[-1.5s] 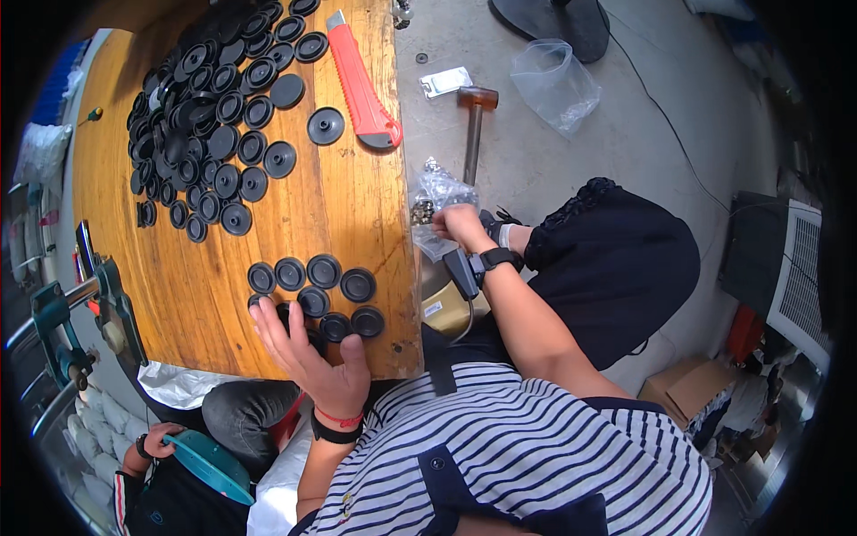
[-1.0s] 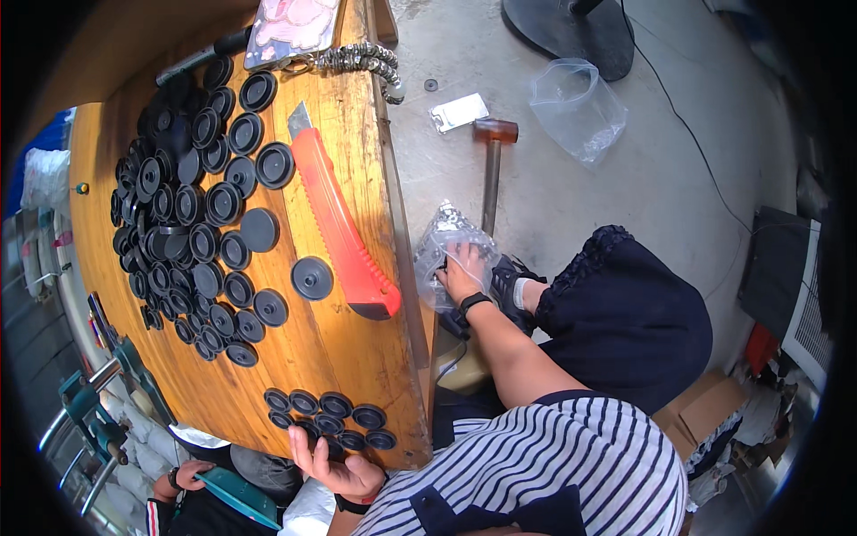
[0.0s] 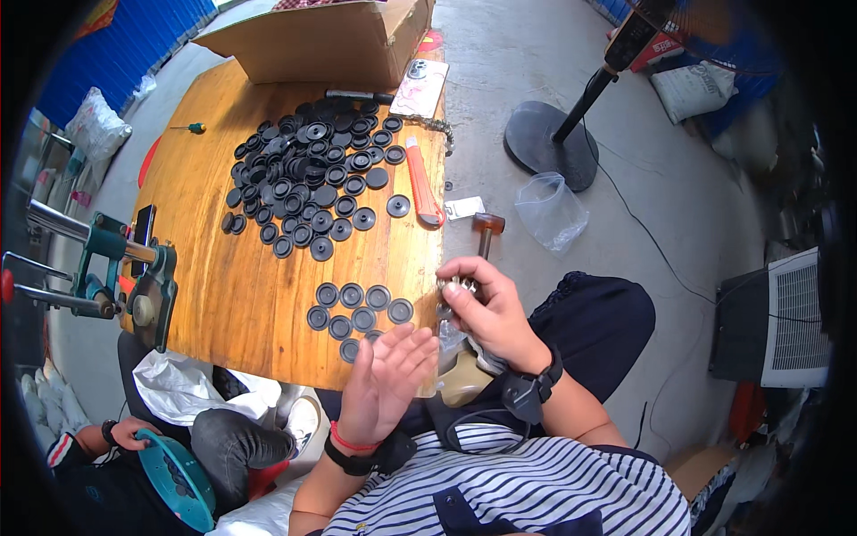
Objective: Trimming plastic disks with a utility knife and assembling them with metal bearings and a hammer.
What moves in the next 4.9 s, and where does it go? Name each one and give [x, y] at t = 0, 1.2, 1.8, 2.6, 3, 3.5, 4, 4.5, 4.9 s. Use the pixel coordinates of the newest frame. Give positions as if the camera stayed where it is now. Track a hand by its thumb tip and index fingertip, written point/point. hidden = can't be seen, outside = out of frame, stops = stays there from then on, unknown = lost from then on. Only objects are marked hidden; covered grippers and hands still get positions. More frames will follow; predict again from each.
metal bearing: hidden hidden hidden [398, 348] [399, 313] stops
left hand: [357, 341]/[409, 330] [393, 393]/[416, 380] [376, 383]/[398, 367] [398, 381]/[421, 376] [400, 386]/[418, 370] [359, 365]/[404, 355] [333, 382]/[382, 362] [356, 400]/[372, 362] [345, 399]/[368, 360]
right hand: [446, 290]/[438, 276] [422, 395]/[403, 376] [419, 352]/[405, 334] [416, 363]/[406, 338] [418, 321]/[410, 302] [413, 346]/[406, 317] [397, 369]/[387, 346] [400, 356]/[391, 332] [381, 400]/[364, 377]

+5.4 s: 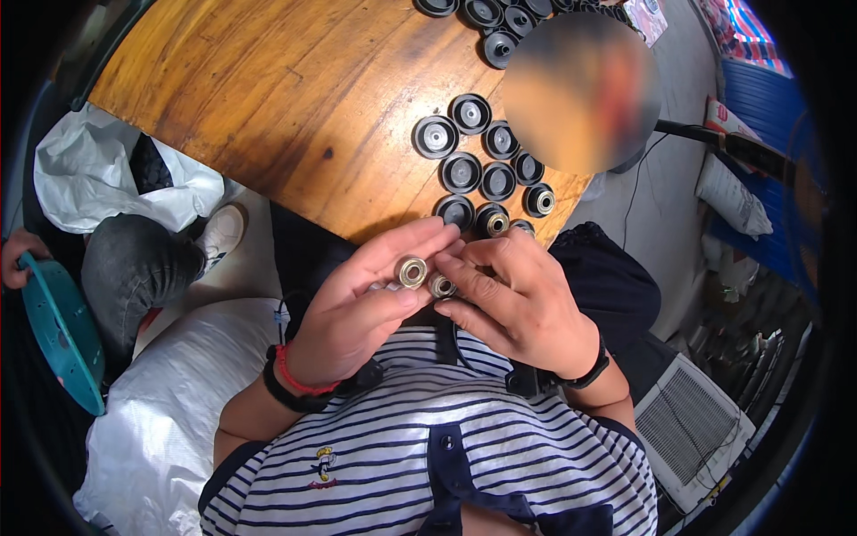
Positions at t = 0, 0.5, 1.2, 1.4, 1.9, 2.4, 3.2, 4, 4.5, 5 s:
metal bearing: [442, 284] [459, 215] stops
metal bearing: hidden hidden [444, 268] [527, 199] [533, 165] [548, 160] stops
metal bearing: hidden hidden hidden hidden hidden [433, 278] [505, 184] [505, 186] [510, 173] [510, 173]
metal bearing: hidden hidden hidden hidden hidden [418, 281] [377, 245] [377, 247] [388, 267] [480, 171]
left hand: [412, 292]/[436, 223] [371, 261]/[393, 195] [396, 237]/[456, 215] [405, 233]/[465, 217] unknown
right hand: [451, 308]/[446, 267] [461, 241]/[465, 197] [447, 292]/[449, 250] [517, 218]/[535, 181] [530, 182]/[542, 159] [453, 294]/[460, 246] [513, 203]/[522, 185] [511, 190]/[525, 167] [469, 252]/[486, 211] [485, 197]/[507, 178]

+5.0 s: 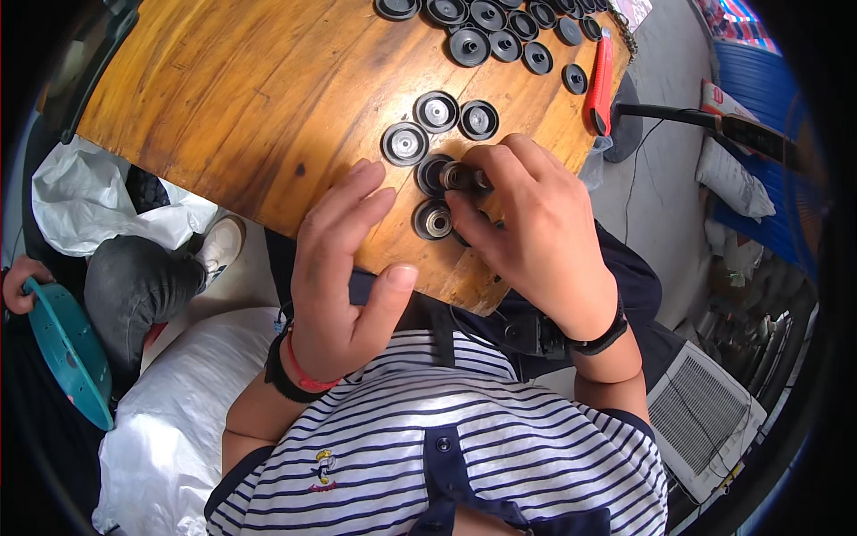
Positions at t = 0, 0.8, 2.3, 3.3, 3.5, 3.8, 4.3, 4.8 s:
metal bearing: hidden hidden hidden hidden [464, 264] [468, 228] [482, 118] [480, 117]
left hand: [408, 265]/[384, 185] [431, 240]/[426, 178] [424, 244]/[379, 179] [414, 240]/[475, 229] [419, 256]/[469, 230] [405, 252]/[451, 211] [380, 209]/[395, 152] [370, 208]/[394, 153]
right hand: [461, 202]/[483, 180] [648, 158]/[639, 147] [423, 187]/[422, 181] [444, 292]/[460, 251] [457, 277]/[468, 230] [472, 240]/[483, 196] [489, 141]/[496, 113] [485, 141]/[492, 111]

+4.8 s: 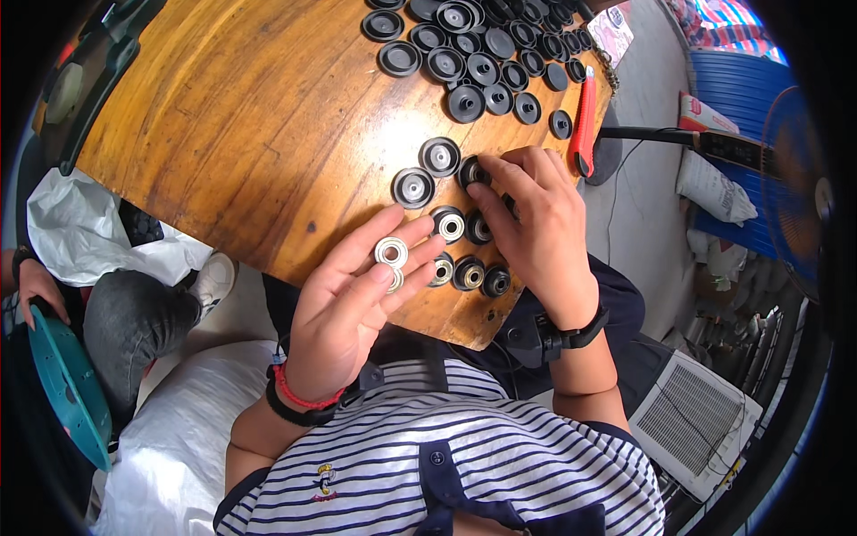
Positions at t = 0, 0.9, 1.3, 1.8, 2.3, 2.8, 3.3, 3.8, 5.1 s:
metal bearing: [391, 252] [447, 154] stops
metal bearing: [391, 279] [371, 250] [372, 252] [384, 245] [396, 238] [421, 186] [415, 195] [422, 201] [422, 201]
left hand: [382, 263]/[398, 207] [385, 250]/[389, 185] [384, 253]/[391, 184] [370, 245]/[388, 185] [315, 252]/[368, 183] [398, 218]/[394, 142] [396, 221]/[392, 147] [406, 221]/[405, 159] [494, 286]/[495, 181]
right hand: [480, 192]/[486, 164] [455, 175]/[464, 145] [454, 174]/[462, 147] [448, 176]/[458, 147] [401, 260]/[404, 222] [425, 210]/[433, 174] [418, 221]/[427, 184] [446, 201]/[452, 148] [608, 209]/[612, 194]

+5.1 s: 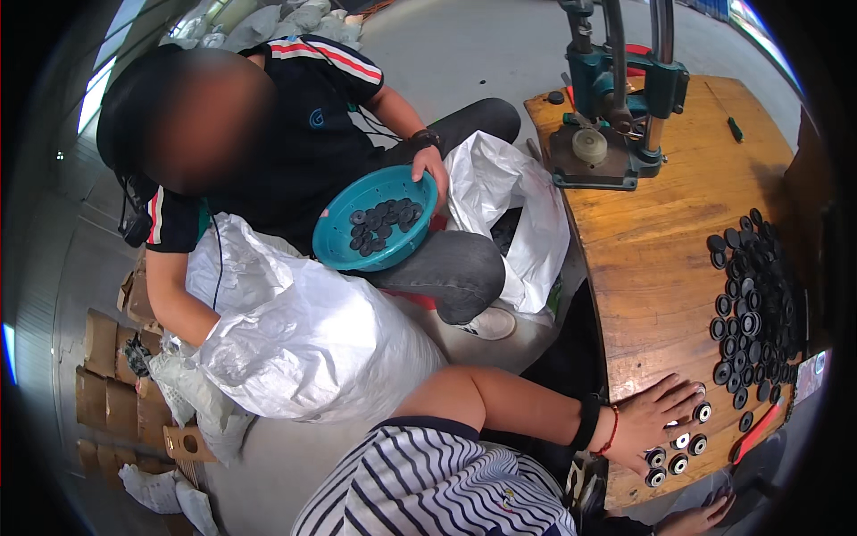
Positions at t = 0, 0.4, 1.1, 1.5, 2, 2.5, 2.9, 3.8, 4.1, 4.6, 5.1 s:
red utility knife: [758, 433] [758, 433] [758, 433] [758, 433] [758, 433] [758, 433] [758, 433] [758, 433] [758, 433] [698, 508] [627, 527]
black plastic disk: hidden hidden hidden hidden hidden [734, 343] [725, 362] [718, 357] [698, 409] [634, 475] [612, 502]
black plastic disk with center peg: [746, 421] [746, 421] [746, 421] [732, 383] [701, 357] stops
black plastic disk with center peg: hidden [736, 381] [731, 386] [712, 368] [680, 342] stops
left hand: [645, 476]/[699, 412] [639, 457]/[682, 403] [726, 397]/[747, 381] [699, 384]/[717, 392] [703, 339]/[722, 333] [725, 347]/[742, 340] [715, 374]/[729, 358] [718, 363]/[721, 350] [701, 414]/[704, 406] [637, 476]/[633, 478] [614, 501]/[604, 508]
right hand: [724, 492]/[734, 486] [637, 452]/[630, 446] [605, 426]/[608, 427] [593, 417]/[593, 420] [519, 461]/[518, 463] [615, 419]/[613, 422] [608, 421]/[612, 427] [652, 428]/[644, 425] [757, 433]/[765, 430] [670, 511]/[702, 482] [601, 526]/[632, 509]

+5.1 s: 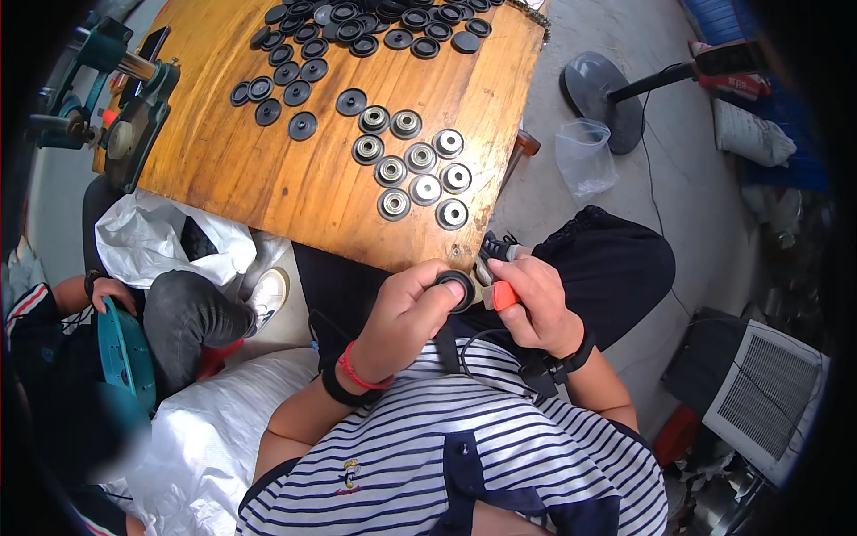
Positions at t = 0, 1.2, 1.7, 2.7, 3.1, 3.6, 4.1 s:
red utility knife: [498, 291] [489, 312] [491, 320] [502, 276] [497, 326] [510, 299] [487, 310]
black plastic disk: [454, 291] [453, 301] [455, 308] [466, 338] [462, 323] [463, 328] [447, 298]
left hand: [453, 287]/[457, 302] [457, 305]/[453, 324] [455, 304]/[453, 322] [465, 330]/[455, 343] [464, 324]/[455, 336] [470, 333]/[459, 345] [447, 298]/[440, 315]
right hand: [483, 314]/[487, 268] [474, 315]/[482, 274] [473, 345]/[481, 295] [484, 308]/[494, 275] [482, 343]/[486, 304] [489, 315]/[497, 281] [472, 324]/[486, 285]

